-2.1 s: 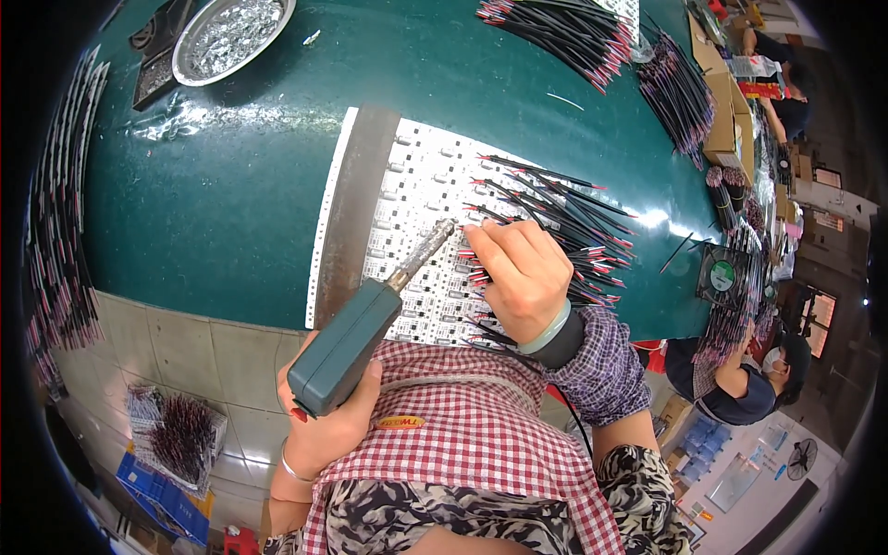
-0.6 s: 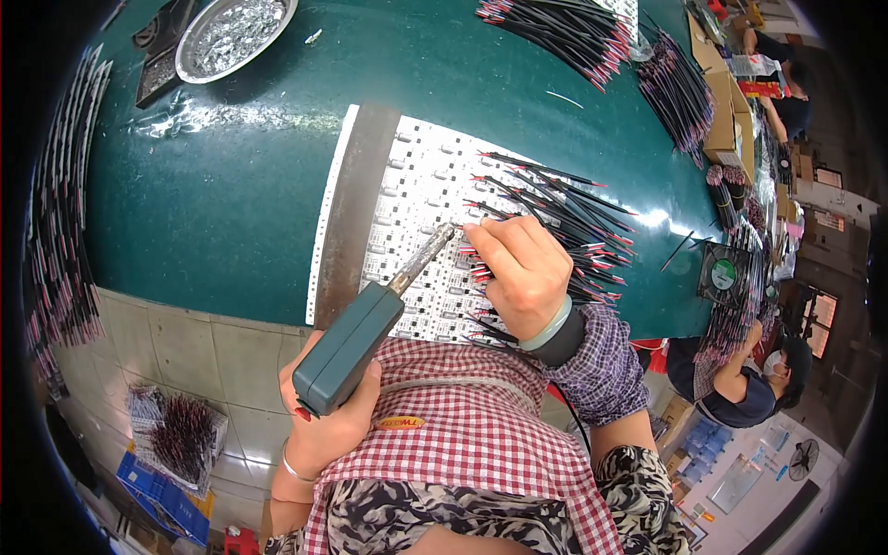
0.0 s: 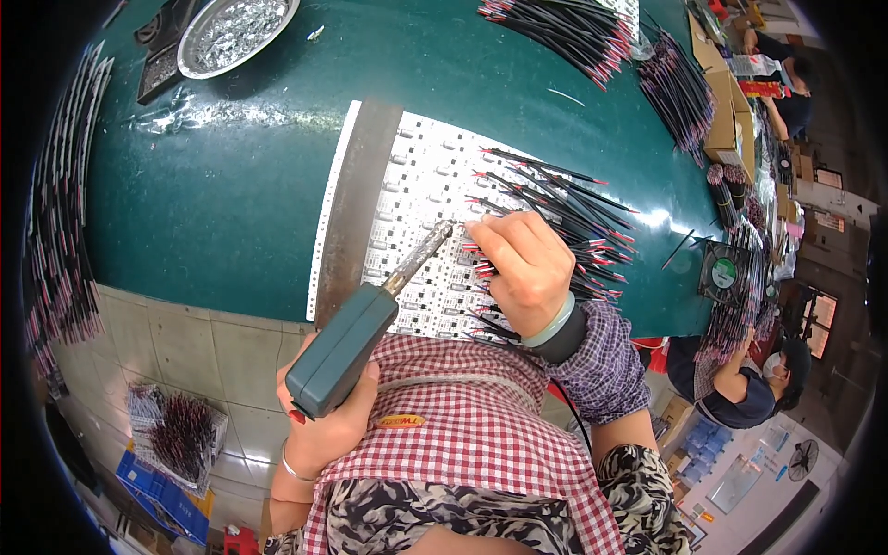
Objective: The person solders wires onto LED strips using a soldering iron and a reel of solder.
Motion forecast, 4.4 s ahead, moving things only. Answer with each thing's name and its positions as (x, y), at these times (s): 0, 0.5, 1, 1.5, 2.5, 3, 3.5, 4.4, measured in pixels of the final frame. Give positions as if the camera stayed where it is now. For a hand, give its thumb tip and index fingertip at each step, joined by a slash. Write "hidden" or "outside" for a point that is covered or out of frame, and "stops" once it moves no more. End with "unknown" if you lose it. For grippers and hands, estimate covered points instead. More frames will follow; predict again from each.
green soldering gun: (347, 344) (330, 356) (321, 352) (328, 350) (344, 357) stops
bunch of black wires with red tips: (584, 258) (582, 260) (576, 271) stops
left hand: (370, 365)/(364, 352) (368, 375)/(362, 362) (363, 372)/(352, 356) (366, 370)/(356, 361) (365, 377)/(359, 362) (368, 381)/(364, 365) stops
right hand: (507, 257)/(477, 222) (505, 256)/(478, 225) (494, 264)/(476, 217) (492, 273)/(473, 233) (496, 276)/(470, 246) stops

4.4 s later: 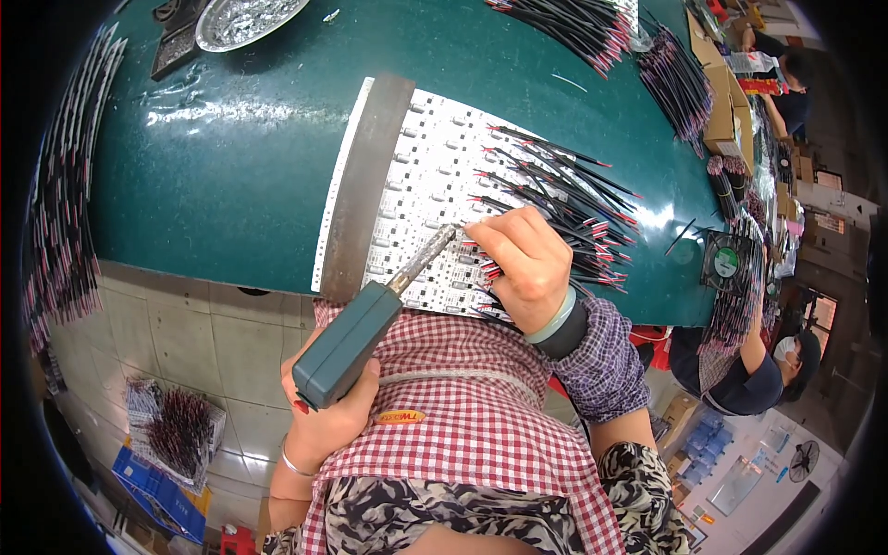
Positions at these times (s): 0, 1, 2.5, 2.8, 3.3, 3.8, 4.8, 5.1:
green soldering gun: (351, 339) (326, 350) (349, 353) (341, 358) (331, 366) hidden (330, 369) (343, 365)
bunch of black wires with red tips: (580, 254) (574, 262) (572, 263) (572, 264) (572, 263) (578, 295) (565, 283) (565, 283)
left hand: (370, 367)/(366, 348) (363, 366)/(354, 353) (367, 377)/(362, 366) (362, 378)/(358, 361) (361, 389)/(354, 370) unknown
right hand: (507, 258)/(475, 224) (493, 270)/(470, 230) (490, 282)/(472, 245) (494, 279)/(469, 245) (492, 275)/(467, 245) (534, 272)/(544, 243) (491, 290)/(465, 262) (482, 288)/(465, 265)

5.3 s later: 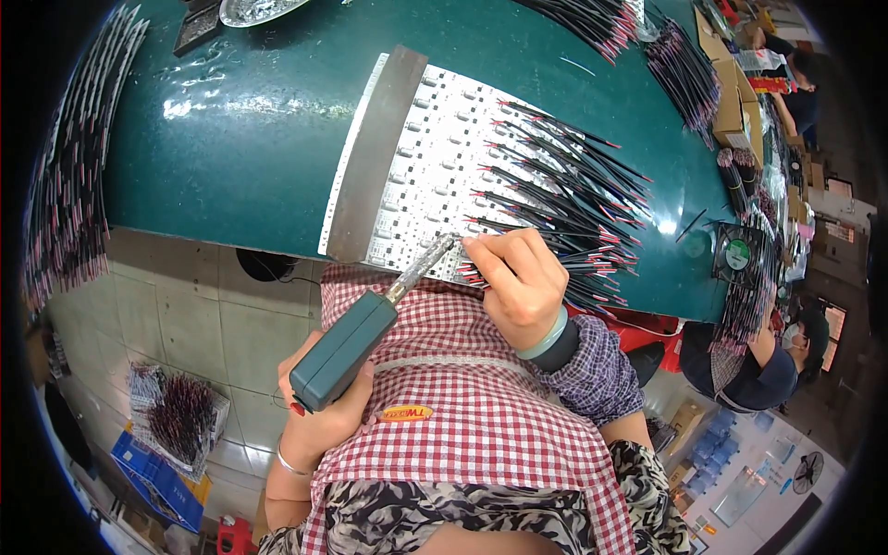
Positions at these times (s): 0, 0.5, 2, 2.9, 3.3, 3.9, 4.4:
right hand: (491, 268)/(474, 241) (491, 265)/(474, 243) (494, 265)/(475, 240) (507, 276)/(483, 235) (507, 275)/(480, 234) (495, 272)/(475, 237) (494, 272)/(476, 238)

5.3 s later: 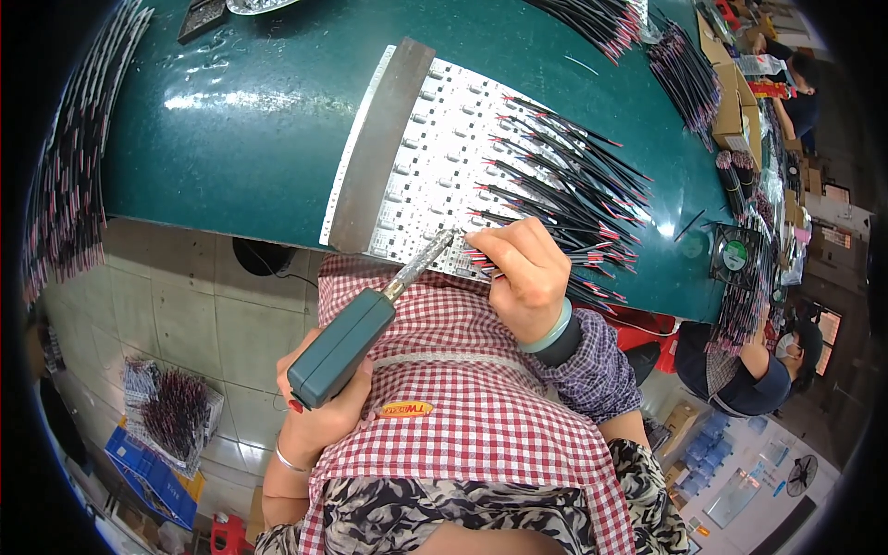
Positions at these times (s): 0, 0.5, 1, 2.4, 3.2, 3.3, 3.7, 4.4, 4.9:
green soldering gun: (346, 343) (343, 347) (342, 347) (322, 357) (346, 355) (340, 360) (346, 358) (344, 361) (291, 369)
left hand: (364, 367)/(361, 353) (363, 368)/(360, 354) (363, 369)/(360, 355) (355, 374)/(349, 357) (363, 382)/(360, 364) (360, 382)/(355, 364) (364, 384)/(361, 364) (363, 382)/(358, 366) (343, 386)/(317, 352)
right hand: (509, 265)/(477, 234) (506, 262)/(478, 236) (501, 258)/(477, 236) (488, 277)/(467, 247) (491, 285)/(465, 254) (489, 281)/(467, 253) stops

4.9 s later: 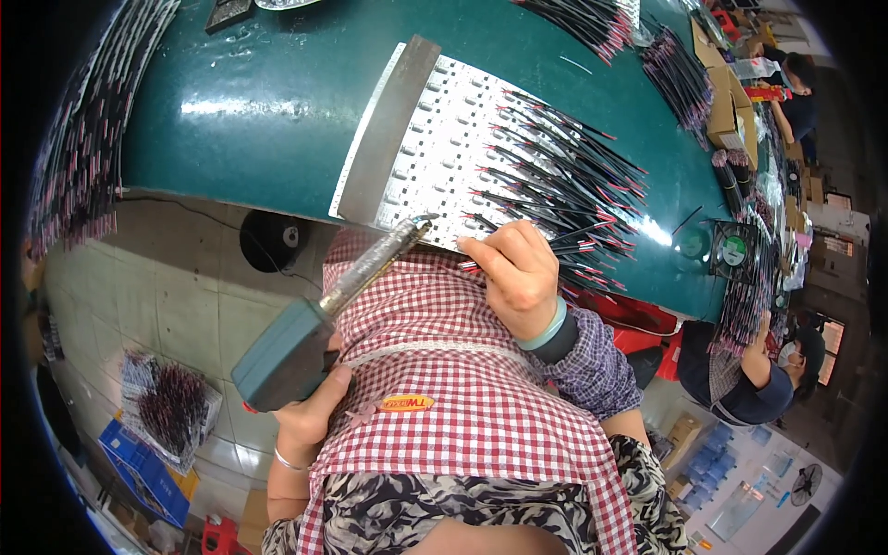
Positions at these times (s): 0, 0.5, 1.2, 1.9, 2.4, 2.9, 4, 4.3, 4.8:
green soldering gun: (289, 351) (252, 295) (233, 258) (242, 267) (215, 263) (198, 233) (197, 253) (199, 255) (211, 254)
bunch of black wires with red tips: (563, 243) (610, 74) hidden hidden hidden hidden hidden hidden hidden
bunch of black wires with purple and red tips: hidden hidden hidden hidden hidden hidden (678, 82) (676, 87) (678, 59)
left hand: (340, 371)/(316, 335) (311, 319)/(281, 279) (285, 272)/(252, 244) (299, 284)/(255, 246) (264, 271)/(227, 245) (263, 251)/(245, 242) (244, 259)/(222, 234) (261, 260)/(222, 234) (278, 263)/(236, 226)
right hand: (488, 263)/(469, 237) (564, 41)/(559, 23) (663, 82)/(662, 78) (679, 77)/(679, 71) (652, 81)/(667, 79) (653, 39)/(659, 47) (669, 88)/(666, 75) (664, 97)/(664, 79) (647, 62)/(644, 54)

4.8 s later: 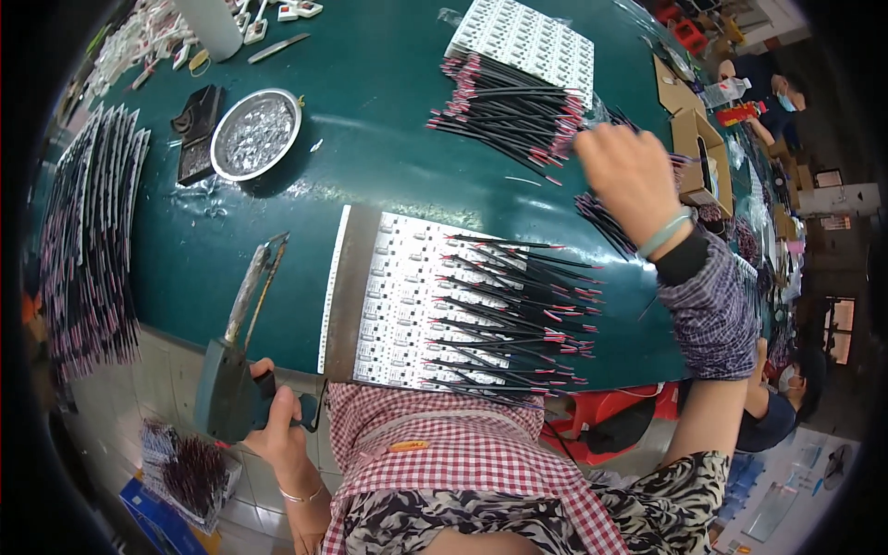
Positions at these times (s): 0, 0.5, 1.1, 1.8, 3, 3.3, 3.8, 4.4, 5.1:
green soldering gun: (229, 383) (264, 367) (349, 336) (353, 336) (330, 352) (340, 354) (358, 351) (346, 362) (336, 373)
bunch of black wires with purple and red tips: (624, 147) (527, 246) (529, 254) (529, 256) (528, 266) stops
left hand: (282, 388)/(244, 358) (319, 389)/(288, 349) (366, 363)/(360, 344) (376, 364)/(369, 349) (365, 375)/(355, 362) (365, 381)/(359, 368) (372, 378)/(367, 362) (367, 383)/(362, 367) (369, 396)/(361, 374)
right hand: (592, 157)/(588, 150) (478, 245)/(465, 230) (475, 265)/(450, 240) (473, 268)/(450, 244) (476, 275)/(452, 238) (480, 284)/(448, 251) (478, 294)/(445, 258) (477, 292)/(446, 259) (459, 290)/(448, 264)

